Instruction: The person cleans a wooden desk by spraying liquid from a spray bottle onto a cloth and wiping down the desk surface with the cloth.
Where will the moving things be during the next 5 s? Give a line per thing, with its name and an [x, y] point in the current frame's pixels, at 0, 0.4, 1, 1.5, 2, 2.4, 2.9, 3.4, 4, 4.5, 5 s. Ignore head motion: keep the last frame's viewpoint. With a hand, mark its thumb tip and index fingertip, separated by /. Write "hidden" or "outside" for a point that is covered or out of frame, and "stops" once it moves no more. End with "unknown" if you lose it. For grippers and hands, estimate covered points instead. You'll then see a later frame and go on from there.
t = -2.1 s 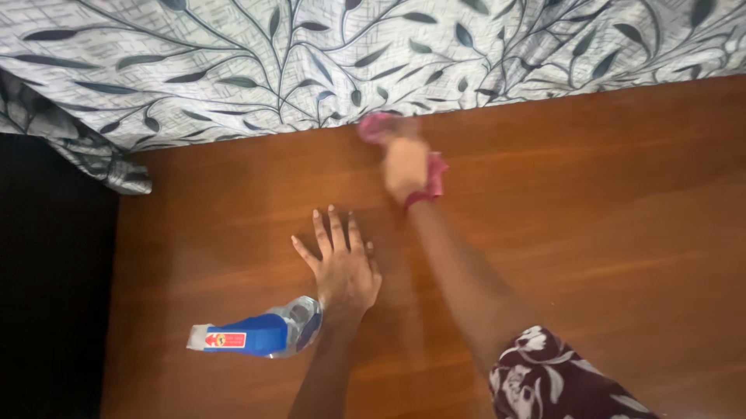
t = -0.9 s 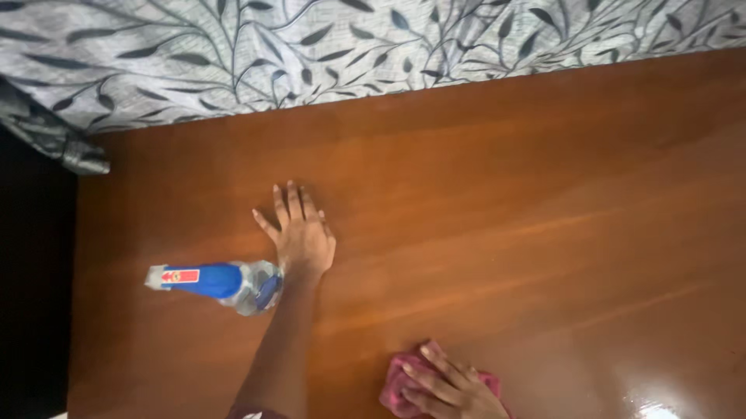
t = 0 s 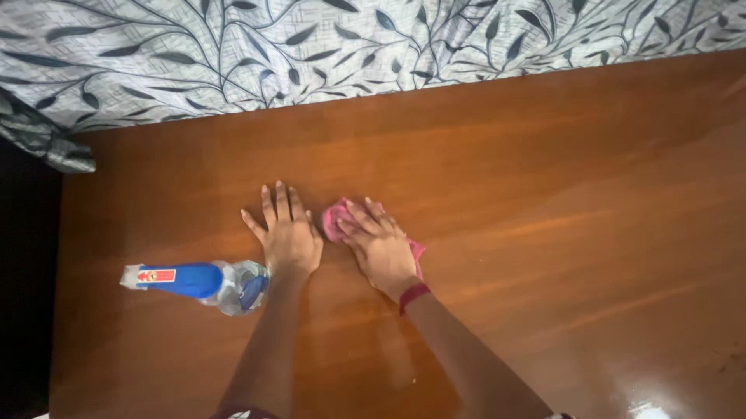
pink cleaning cloth: [367, 235] [352, 190] [338, 129] [330, 162] [384, 315] [415, 392] [413, 336] [386, 245] [367, 195] [362, 156] [356, 148]
left hand: [307, 216]/[289, 190] [308, 215]/[288, 189] [315, 218]/[294, 190] [315, 228]/[290, 187] [305, 231]/[276, 190] [305, 230]/[279, 195] [308, 230]/[289, 201] [312, 230]/[290, 200] [313, 232]/[292, 203] [318, 232]/[298, 203] [318, 236]/[298, 205]
right hand: [352, 243]/[341, 223] [334, 190]/[327, 173] [325, 132]/[312, 114] [329, 177]/[303, 155] [375, 331]/[354, 306] [408, 402]/[390, 381] [400, 346]/[384, 319] [378, 252]/[362, 231] [360, 202]/[344, 184] [353, 165]/[336, 145] [345, 163]/[332, 143]

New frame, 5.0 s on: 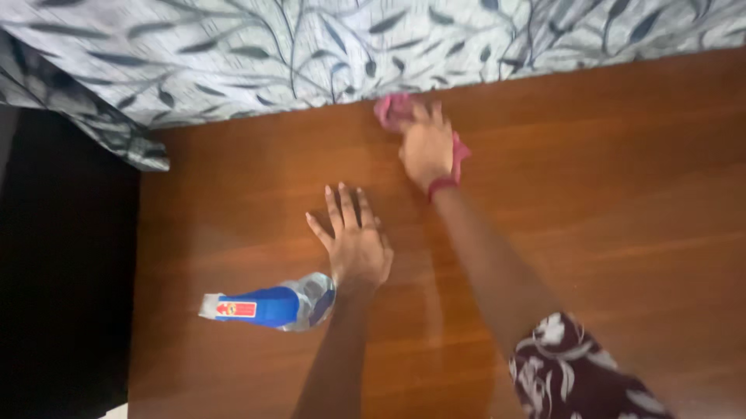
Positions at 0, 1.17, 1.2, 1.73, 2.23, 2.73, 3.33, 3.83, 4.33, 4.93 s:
pink cleaning cloth: [420, 130] outside [526, 417] [544, 295] [420, 340] [400, 381] [351, 334] [360, 297] [371, 300] [415, 353]
clear spray bottle with blue top: [283, 305] [283, 305] [283, 305] [283, 305] [292, 337] [312, 414] [308, 418] [292, 408] outside outside
left hand: [375, 225]/[355, 191] [392, 368]/[379, 324] [391, 369]/[377, 325] [314, 374]/[230, 351] [310, 340]/[262, 303] [353, 407]/[340, 401] [343, 418]/outside outside outside [230, 294]/[222, 260]
right hand: [406, 147]/[394, 125] outside outside/[494, 410] [530, 300]/[525, 275] [418, 356]/[398, 326] [389, 366]/[387, 328] [331, 328]/[332, 292] [369, 277]/[362, 252] [352, 302]/[338, 281] [408, 367]/[385, 346]

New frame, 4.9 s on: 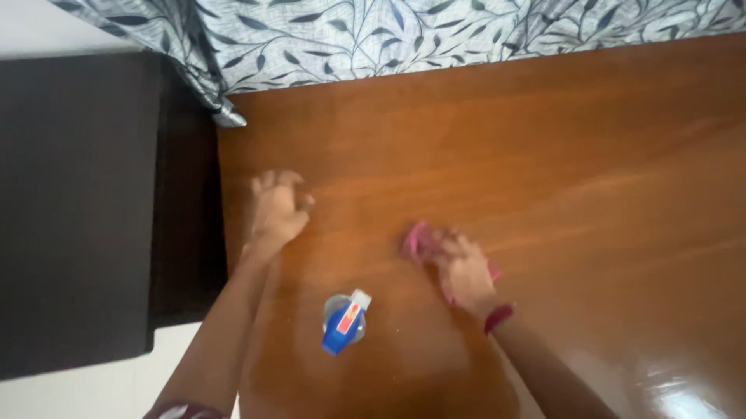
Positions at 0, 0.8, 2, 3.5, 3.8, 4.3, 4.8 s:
pink cleaning cloth: [446, 260] [379, 165] [440, 129] [419, 175] [405, 146] [290, 124] [260, 130]
left hand: [312, 211]/[304, 187] [296, 172]/[286, 147] [287, 171]/[278, 147] [279, 171]/[262, 148] [280, 174]/[264, 148] [273, 179]/[240, 143] [250, 166]/[225, 139]
right hand: [441, 271]/[424, 257] [378, 174]/[356, 152] [432, 129]/[425, 103] [412, 178]/[411, 145] [398, 133]/[404, 104] [267, 128]/[262, 93] [239, 128]/[218, 107]

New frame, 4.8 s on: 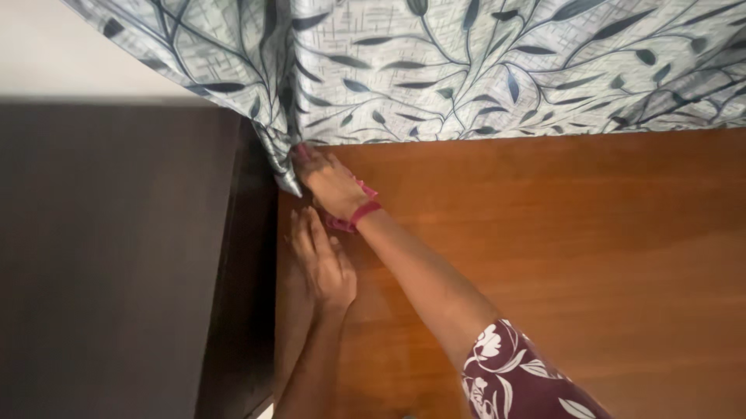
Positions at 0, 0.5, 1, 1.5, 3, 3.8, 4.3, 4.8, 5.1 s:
pink cleaning cloth: [336, 190] [353, 252] [383, 358] [380, 263] [586, 277] [438, 320] [346, 394] [499, 277] [590, 288]
left hand: [334, 239]/[310, 208] [333, 269]/[322, 257] [340, 259]/[337, 240] [315, 236]/[324, 225] [372, 288]/[364, 256] [349, 279]/[330, 240] [361, 279]/[342, 234] [368, 287]/[357, 256] [367, 288]/[357, 259]
right hand: [315, 187]/[295, 163] [330, 266]/[307, 246] [387, 380]/[341, 392] [381, 269]/[349, 259] [590, 273]/[565, 249] [436, 332]/[404, 305] [323, 412]/[311, 402] [499, 271]/[486, 247] [600, 284]/[599, 245]

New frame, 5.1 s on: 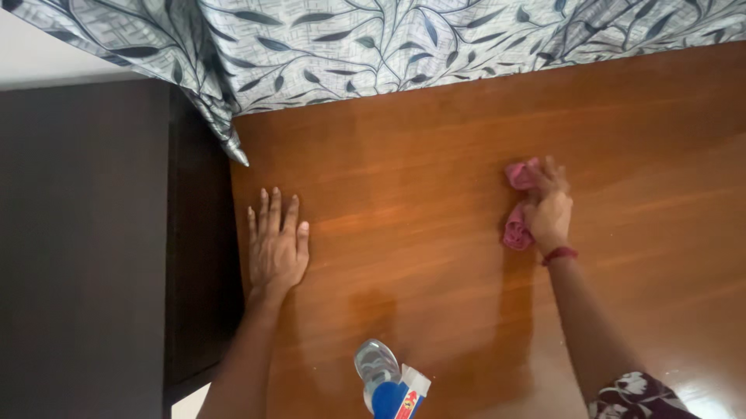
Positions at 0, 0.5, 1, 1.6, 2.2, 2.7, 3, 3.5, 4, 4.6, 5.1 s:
pink cleaning cloth: [523, 205] [460, 183] [342, 217] [490, 160] [381, 134] [296, 176] [296, 232] [487, 222] [465, 213] [292, 288] [334, 286]
left hand: [305, 223]/[293, 196] [304, 224]/[290, 197] [296, 224]/[280, 195] [289, 227]/[281, 197] [293, 226]/[280, 193] [284, 221]/[265, 187] [255, 216]/[231, 183] [276, 235]/[262, 206] [283, 235]/[272, 204] [251, 295]/[263, 244] [286, 268]/[269, 236]
right hand: [533, 201]/[531, 163] [463, 174]/[471, 141] [344, 215]/[314, 176] [487, 147]/[496, 137] [375, 126]/[380, 90] [290, 174]/[263, 134] [288, 248]/[263, 222] [490, 208]/[483, 199] [465, 208]/[462, 171] [266, 309]/[239, 292] [332, 298]/[289, 308]

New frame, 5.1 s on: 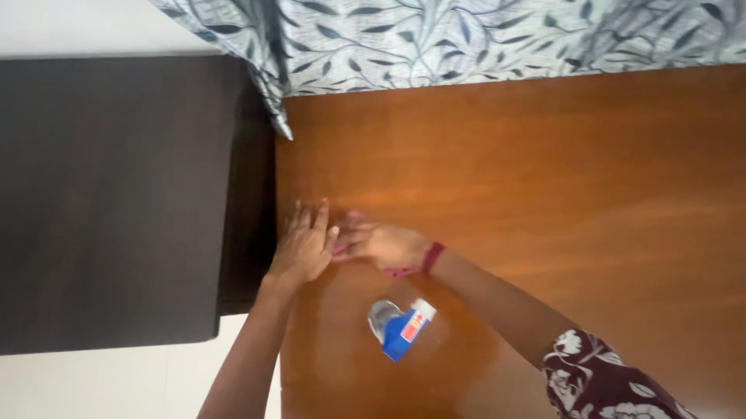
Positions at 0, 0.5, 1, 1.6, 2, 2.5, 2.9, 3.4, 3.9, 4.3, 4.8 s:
pink cleaning cloth: [375, 244] [579, 252] [554, 254] [482, 261] [516, 320] [579, 412] [624, 418] [598, 389] [609, 379] [622, 363] [577, 377]
clear spray bottle with blue top: [395, 328] [395, 328] [395, 328] [395, 328] [395, 328] [473, 342] outside outside outside [445, 374] [413, 356]
left hand: [335, 227]/[321, 200] [349, 246]/[334, 213] [358, 247]/[338, 210] [357, 244]/[334, 209] [385, 323]/[377, 247] [508, 341]/[506, 315] outside/[575, 413] outside/[581, 400] outside/[561, 385] [484, 361]/[469, 354] [445, 389]/[397, 359]
right hand: [373, 255]/[337, 258] [589, 253]/[560, 225] [564, 254]/[565, 228] [490, 267]/[461, 229] [518, 328]/[486, 300] [575, 412]/[541, 395] [623, 405]/[604, 385] outside [606, 364]/[604, 331] [626, 350]/[620, 311] [579, 385]/[543, 333]

